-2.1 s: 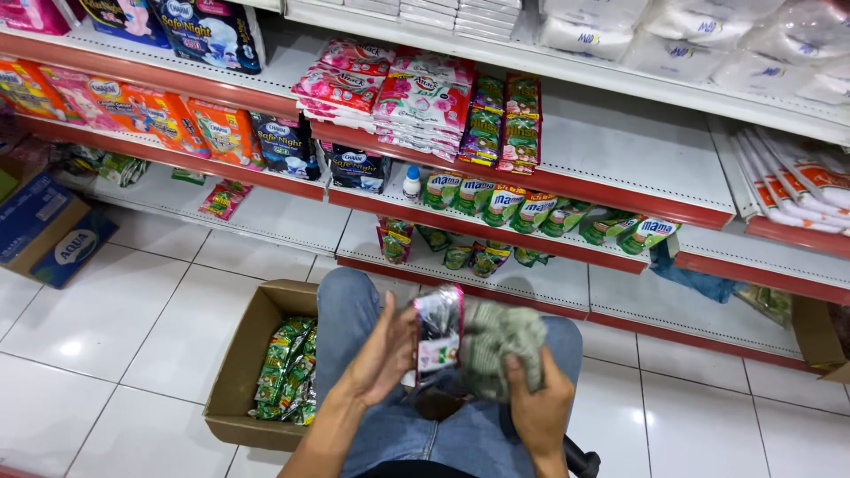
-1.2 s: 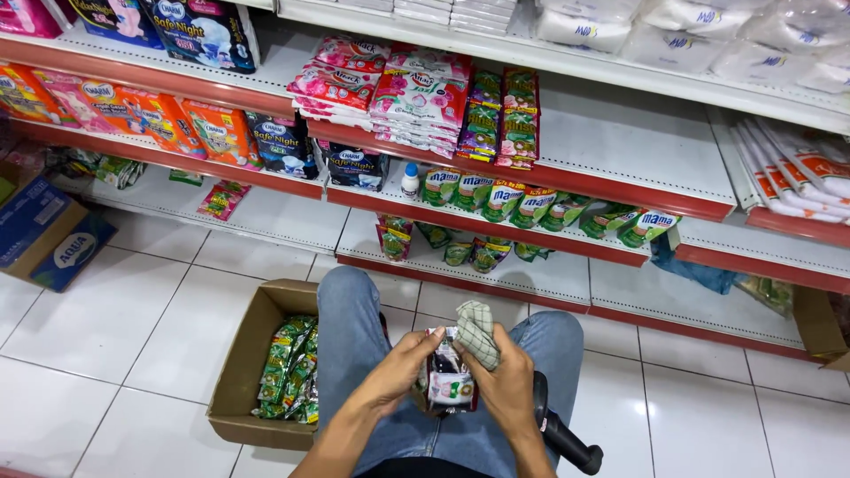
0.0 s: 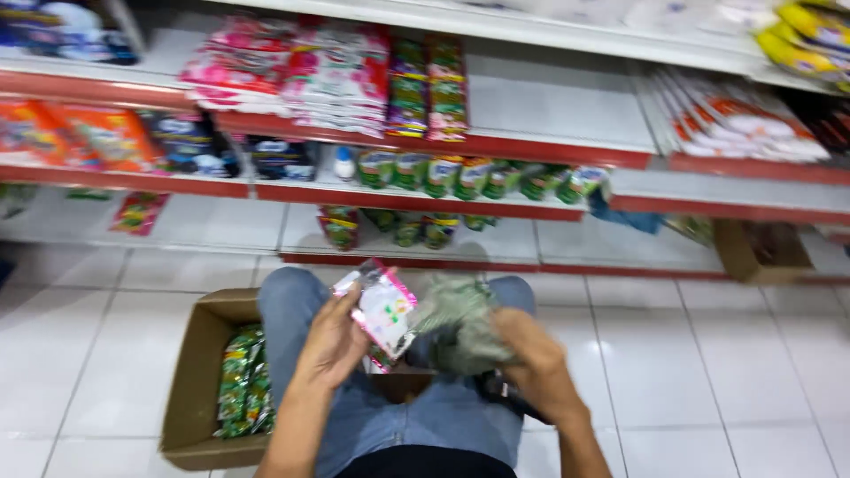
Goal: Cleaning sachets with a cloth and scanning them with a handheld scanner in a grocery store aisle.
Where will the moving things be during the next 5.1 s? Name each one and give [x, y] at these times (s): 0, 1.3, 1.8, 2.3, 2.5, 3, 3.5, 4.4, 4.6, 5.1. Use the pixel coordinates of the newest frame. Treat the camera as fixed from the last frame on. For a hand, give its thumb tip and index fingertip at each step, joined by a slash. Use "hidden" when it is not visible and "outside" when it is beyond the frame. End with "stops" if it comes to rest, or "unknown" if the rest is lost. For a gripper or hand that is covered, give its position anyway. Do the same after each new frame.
pink and green detergent sachet strip: [382, 312] [446, 309] [452, 347] [406, 286] [407, 283] [399, 283] [393, 279] [408, 305] [405, 301] [385, 279]
green checked cloth: [458, 323] [531, 322] stops
black handheld barcode scanner: [502, 394] [502, 394] [502, 394] [509, 375] [489, 379] [450, 356] [446, 356] [474, 278] [472, 274] [439, 348]
left hand: [355, 285]/[376, 274] [428, 315]/[438, 302] [454, 348]/[462, 326] [383, 275]/[404, 268] [382, 272]/[407, 263] [374, 271]/[397, 263] [368, 269]/[392, 263] [350, 273]/[376, 275] [389, 295]/[394, 267] [367, 279]/[367, 244]
right hand: [500, 363]/[495, 325] [478, 317]/[475, 307] [488, 339]/[469, 322] [511, 413]/[532, 359] [492, 416]/[513, 364] [439, 379]/[447, 374] [433, 378]/[442, 375] [432, 297]/[443, 289] [439, 293]/[441, 290] [423, 376]/[431, 390]

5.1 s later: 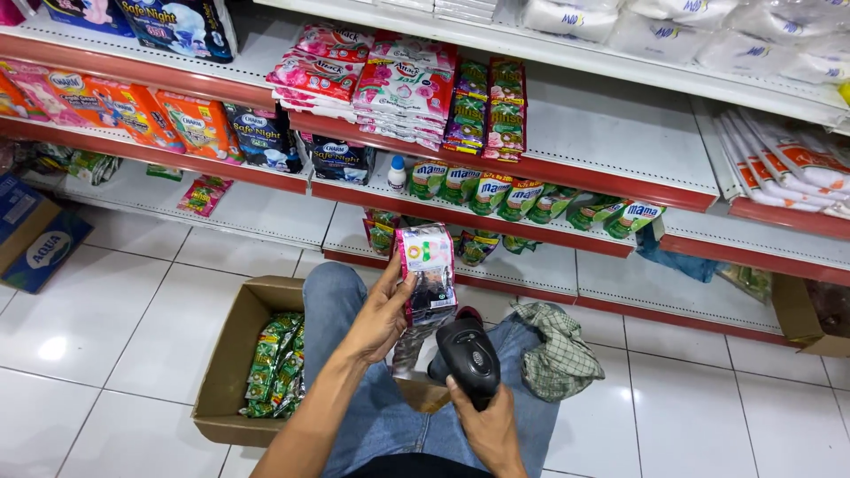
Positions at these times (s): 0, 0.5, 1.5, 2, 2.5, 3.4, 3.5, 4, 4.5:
pink and green detergent sachet strip: [426, 281] [423, 278] [444, 310] [419, 274] [424, 285] [435, 298] [428, 289] [416, 278] [428, 294]
black handheld barcode scanner: [467, 358] [468, 361] [507, 313] [464, 369] [463, 373] [508, 345] [490, 368] [463, 379] [488, 365]
left hand: [411, 278]/[414, 245] [408, 277]/[405, 243] [431, 292]/[444, 269] [401, 266]/[406, 235] [405, 273]/[410, 240] [414, 280]/[434, 268] [407, 273]/[427, 259] [390, 265]/[409, 250] [401, 274]/[423, 261]
right hand: [449, 382]/[455, 398] [448, 382]/[452, 393] [473, 328]/[479, 321] [445, 389]/[452, 400] [443, 392]/[449, 402] [483, 358]/[483, 367] [474, 385]/[468, 389] [444, 403]/[447, 409] [455, 381]/[462, 377]

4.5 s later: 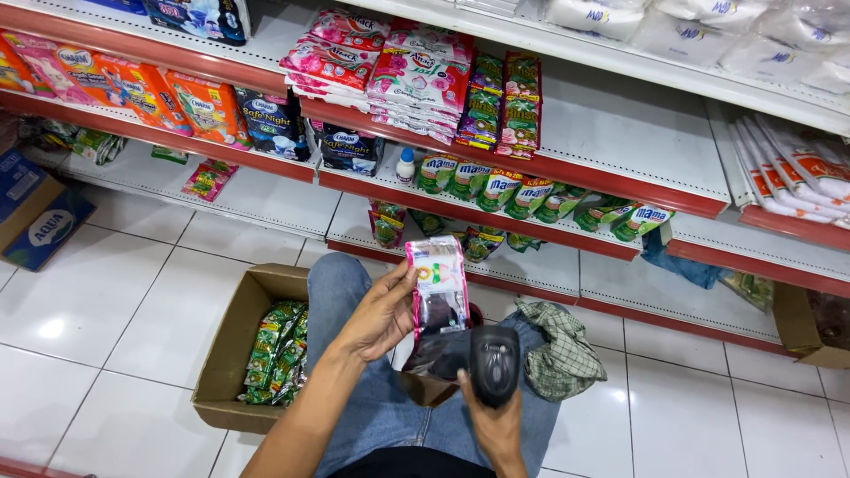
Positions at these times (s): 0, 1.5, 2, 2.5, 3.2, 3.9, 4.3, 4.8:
pink and green detergent sachet strip: [437, 292] [429, 285] [455, 331] [446, 302] [436, 295] [455, 340] [440, 309] [452, 317]
black handheld barcode scanner: [494, 365] [476, 377] [515, 325] [508, 356] [472, 381] [518, 318] [486, 389] [511, 345]
left hand: [412, 271]/[433, 259] [413, 271]/[428, 260] [426, 283]/[452, 296] [425, 276]/[448, 281] [414, 267]/[434, 274] [447, 308]/[466, 318] [428, 279]/[451, 284] [441, 303]/[456, 302]
right hand: [459, 380]/[467, 377] [455, 394]/[453, 404] [473, 343]/[479, 340] [488, 372]/[481, 376] [453, 401]/[459, 408] [488, 329]/[491, 317] [468, 409]/[466, 412] [466, 355]/[482, 343]

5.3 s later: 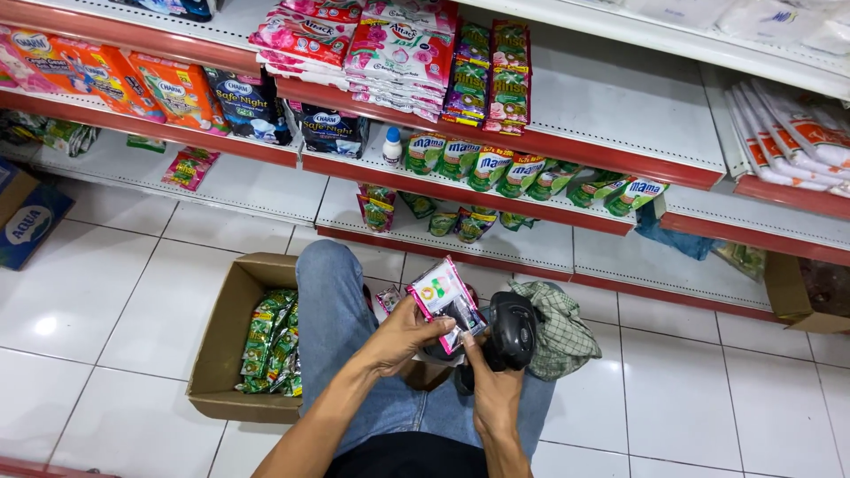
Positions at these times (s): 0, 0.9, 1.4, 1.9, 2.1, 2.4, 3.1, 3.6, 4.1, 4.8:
pink and green detergent sachet strip: [445, 305] [423, 296] [424, 299] [419, 302] [420, 299] [424, 314] [444, 322] [427, 310] [463, 305] [452, 279]
black handheld barcode scanner: [510, 332] [494, 369] [483, 382] [504, 403] [506, 412] [500, 421] stops
left hand: [452, 324]/[454, 295] [436, 317]/[436, 288] [434, 323]/[433, 295] [406, 273]/[422, 289] [410, 270]/[425, 284] [434, 283]/[446, 303] [460, 376]/[441, 378] [419, 265]/[430, 268] [440, 323]/[452, 326] [440, 318]/[449, 308]
right hand: [467, 341]/[481, 332] [477, 383]/[475, 390] [463, 405]/[466, 411] [510, 439]/[513, 384] [512, 452]/[515, 387] [515, 354]/[517, 328] [439, 277]/[427, 281] [447, 358]/[427, 342] [473, 269]/[462, 255] [470, 279]/[459, 272]

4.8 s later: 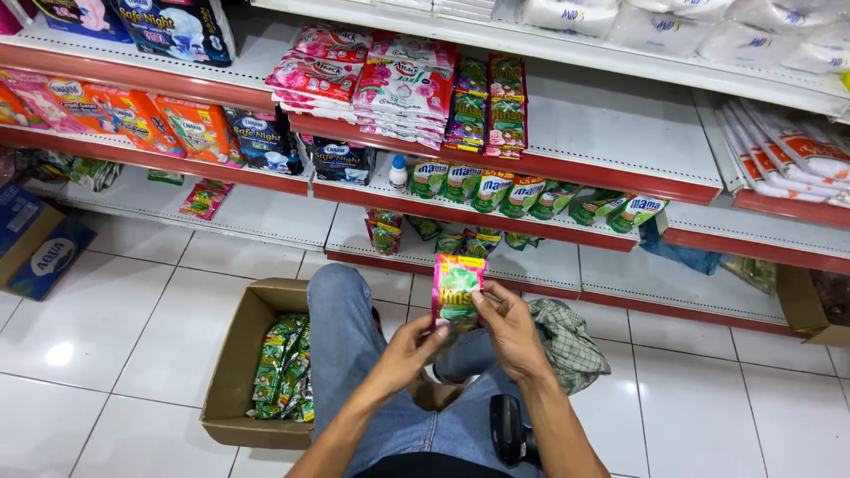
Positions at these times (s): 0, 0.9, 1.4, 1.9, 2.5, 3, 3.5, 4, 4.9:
pink and green detergent sachet strip: [458, 295] [447, 337] [461, 325] [465, 315] [476, 324] [470, 296] [574, 274] [529, 300] [529, 224]
left hand: [447, 333]/[456, 324] [449, 312]/[462, 304] [451, 349]/[454, 327] [451, 309]/[450, 292] [459, 315]/[442, 281] [457, 271]/[468, 266] [415, 328]/[443, 350] [468, 322]/[477, 287] [525, 269]/[501, 237]
right hand: [476, 294]/[464, 288] [474, 327]/[487, 324] [477, 304]/[468, 282] [474, 314]/[482, 285] [494, 311]/[495, 307] [455, 321]/[475, 275] [574, 292]/[596, 266] [550, 297]/[553, 271] [542, 216]/[542, 203]

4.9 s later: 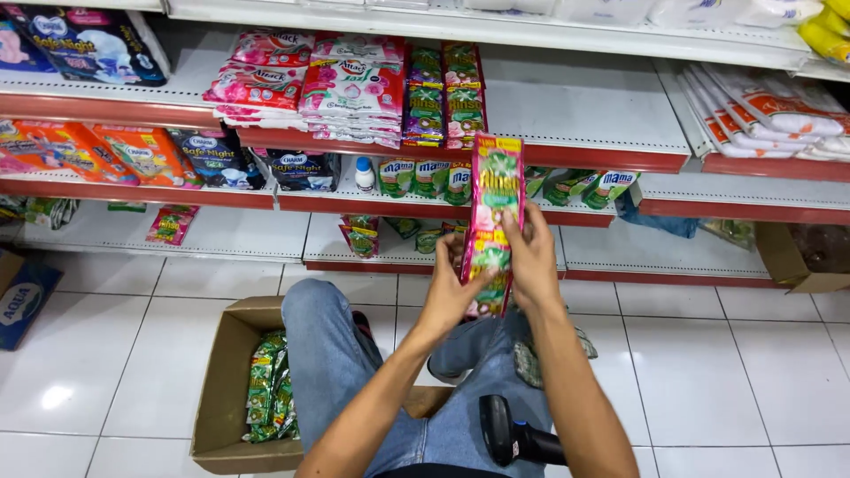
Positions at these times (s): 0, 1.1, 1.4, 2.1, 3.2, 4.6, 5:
pink and green detergent sachet strip: [494, 223] [475, 93] [477, 94] [473, 97] [477, 98] [504, 105] [506, 97]
left hand: [495, 270]/[468, 239] [460, 131]/[453, 125] [457, 131]/[453, 125] [451, 82]/[449, 76] [473, 79]/[461, 52] [461, 122]/[485, 84] [451, 116]/[490, 89]
right hand: [505, 214]/[505, 200] [482, 53]/[485, 44] [483, 56]/[482, 49] [482, 76]/[485, 64] [495, 81]/[497, 59] [517, 89]/[522, 81] [520, 91]/[535, 77]

